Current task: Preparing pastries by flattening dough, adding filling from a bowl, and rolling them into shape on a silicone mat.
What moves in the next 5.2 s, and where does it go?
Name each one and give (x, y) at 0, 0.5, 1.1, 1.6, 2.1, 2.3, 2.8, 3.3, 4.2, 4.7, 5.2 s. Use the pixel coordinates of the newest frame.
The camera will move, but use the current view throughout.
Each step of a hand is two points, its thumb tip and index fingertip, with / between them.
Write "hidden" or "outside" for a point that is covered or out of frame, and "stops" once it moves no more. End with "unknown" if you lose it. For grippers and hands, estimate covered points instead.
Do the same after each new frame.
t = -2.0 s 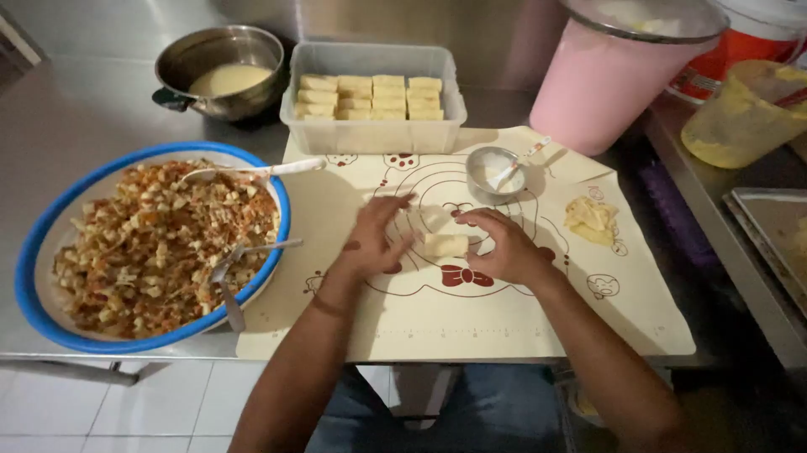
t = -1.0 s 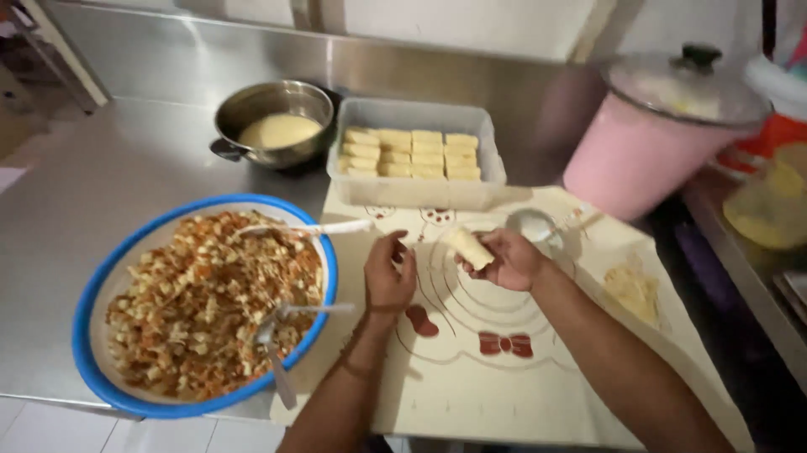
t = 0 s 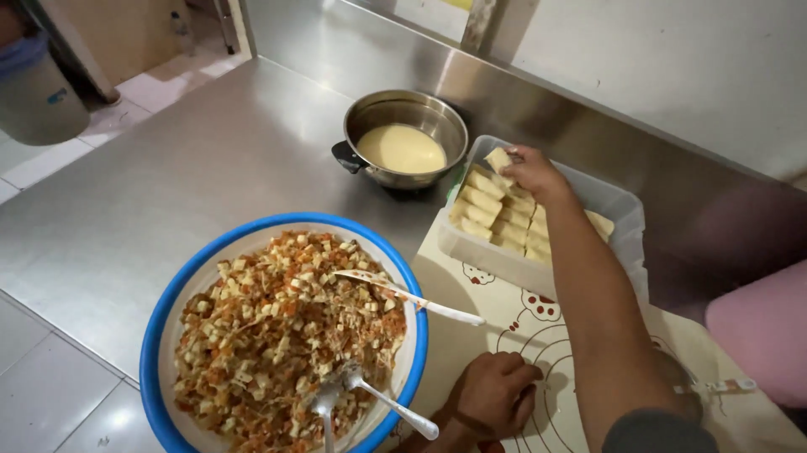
rolled pastry: (501, 162) (483, 170) (490, 192) stops
left hand: (530, 392)/(539, 375) (528, 391)/(539, 376) (505, 396)/(527, 384) (492, 385)/(505, 376) (495, 401)/(504, 384) (489, 394)/(501, 381) (483, 394)/(499, 383) (488, 397)/(501, 386) (487, 394)/(497, 383) (486, 388)/(498, 378) (509, 410)/(528, 401)
right hand: (499, 168)/(499, 153) (496, 160)/(491, 160) outside unknown

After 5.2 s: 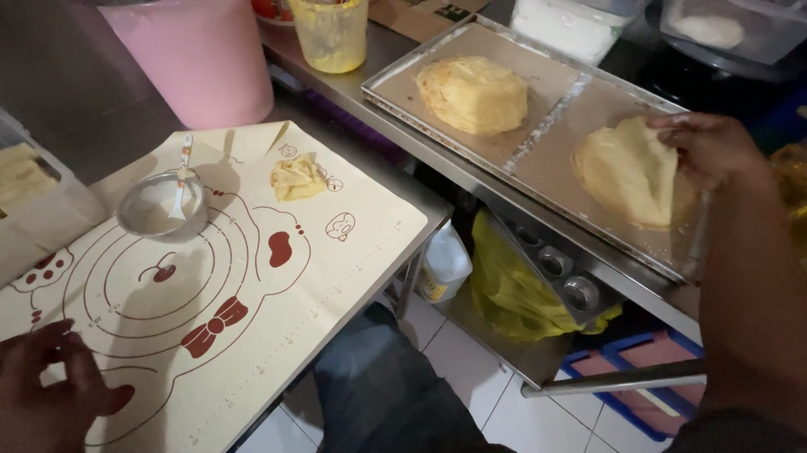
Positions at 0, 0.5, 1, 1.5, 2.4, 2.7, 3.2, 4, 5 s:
thin round pastry wrapper: (641, 170) (629, 144) (375, 299) (292, 435) (152, 372) (168, 384) (186, 369) (202, 366) (202, 366)
left hand: (71, 349)/(68, 327) (256, 302)/(266, 293) (231, 352)/(325, 282) outside/(269, 424) outside/(172, 410) outside/(136, 425) (199, 386)/(144, 355) outside outside
right hand: (664, 136)/(655, 125) (666, 103)/(651, 88) (431, 229)/(405, 211) (344, 359)/(323, 355) (264, 332)/(250, 330) (287, 333)/(263, 325) (216, 355)/(186, 320) outside outside

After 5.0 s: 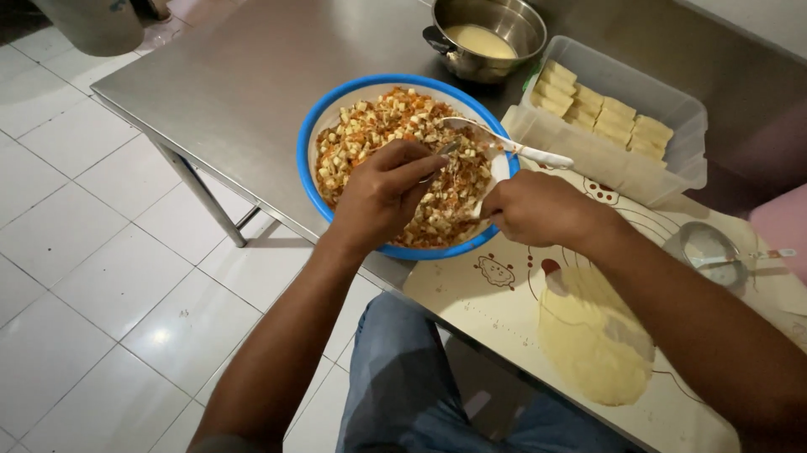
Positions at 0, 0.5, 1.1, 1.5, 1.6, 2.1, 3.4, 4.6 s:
metal spoon with flat handle: (441, 156) (428, 131) (435, 124) (427, 106) (434, 110) (547, 192) (691, 409) (658, 384)
metal spoon with slim handle: (474, 216) (470, 192) (458, 230) (469, 199) (483, 192) (631, 310) (638, 373) (636, 378)
left hand: (432, 169)/(447, 162) (411, 150)/(422, 141) (409, 143)/(418, 133) (390, 136)/(393, 122) (394, 138)/(398, 126) (471, 244)/(468, 241) (632, 444)/(643, 439) (592, 392)/(608, 388)
right hand: (494, 215)/(488, 220) (493, 195)/(479, 195) (477, 230)/(459, 228) (500, 201)/(484, 197) (516, 196)/(500, 190) (659, 332)/(646, 314) (660, 401)/(651, 383) (662, 406)/(655, 389)

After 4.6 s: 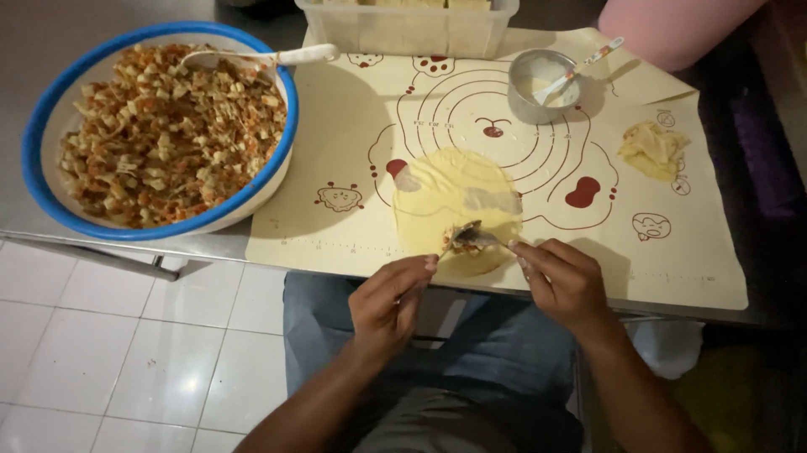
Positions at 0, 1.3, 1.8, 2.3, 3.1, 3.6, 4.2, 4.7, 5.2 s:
metal spoon with flat handle: (448, 247) (425, 234) (441, 217) (443, 232) (407, 249) (430, 236) (406, 239) (424, 236) (431, 205)
metal spoon with slim handle: (492, 240) (513, 227) (517, 234) (524, 248) (523, 263) (495, 243) (527, 254) (487, 249) (503, 250)
left hand: (426, 277)/(432, 268) (407, 263)/(414, 255) (415, 236)/(421, 233) (415, 232)/(422, 232) (374, 261)/(379, 262) (402, 237)/(408, 238) (377, 247)/(383, 246) (402, 248)/(410, 245) (393, 216)/(399, 215)
right hand: (521, 256)/(508, 243) (546, 249)/(531, 236) (548, 262)/(535, 246) (556, 273)/(544, 258) (552, 278)/(540, 267) (521, 259)/(512, 249) (549, 278)/(542, 264) (510, 278)/(500, 265) (524, 279)/(520, 265)

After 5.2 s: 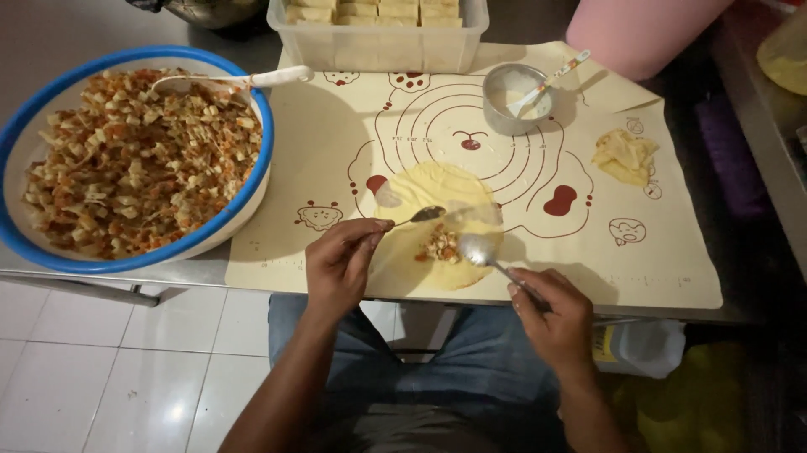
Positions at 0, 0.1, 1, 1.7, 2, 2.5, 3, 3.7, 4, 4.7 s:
metal spoon with flat handle: (415, 219) (417, 223) (410, 233) (413, 214) (425, 221) (424, 228) (414, 227) (398, 259) (398, 257) (404, 241)
metal spoon with slim handle: (489, 259) (478, 270) (474, 246) (473, 263) (474, 269) (471, 258) (489, 243) (477, 254) (492, 250) (494, 240)
left hand: (378, 231)/(384, 230) (379, 230)/(386, 227) (373, 241)/(380, 239) (375, 233)/(380, 229) (388, 227)/(396, 224) (390, 233)/(395, 230) (377, 243)/(382, 240) (375, 275)/(381, 269) (380, 271)/(386, 264) (377, 263)/(384, 257)
right hand: (511, 287)/(507, 274) (503, 290)/(497, 277) (503, 272)/(493, 259) (499, 283)/(487, 270) (507, 287)/(494, 274) (504, 276)/(493, 265) (519, 265)/(509, 253) (504, 279)/(497, 266) (518, 273)/(510, 260) (516, 264)/(511, 248)

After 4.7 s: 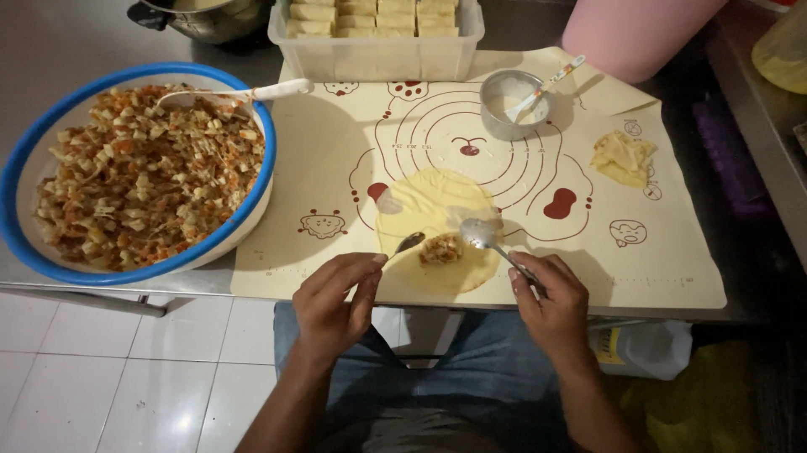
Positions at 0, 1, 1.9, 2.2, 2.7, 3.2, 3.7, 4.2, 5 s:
thin round pastry wrapper: (439, 228) (439, 228) (454, 251) (452, 253) (443, 237) (421, 235) (414, 218) (418, 212) (419, 211)
metal spoon with flat handle: (402, 247) hidden (209, 217) stops
metal spoon with slim handle: (492, 244) (235, 200) stops
left hand: (376, 270)/(382, 263) (232, 279)/(246, 245) (492, 222)/(492, 222) (485, 219)/(491, 222) (456, 203)/(465, 202) (420, 213)/(431, 213) (388, 214)/(377, 197) (382, 211)/(378, 200) (393, 193)/(389, 167)
right hand: (515, 267)/(509, 252) (370, 248)/(368, 206) (491, 260)/(509, 234) (481, 265)/(494, 255) (465, 257)/(470, 251) (447, 269)/(448, 256) (403, 278)/(403, 269) (398, 268)/(398, 270) (415, 255)/(412, 255)

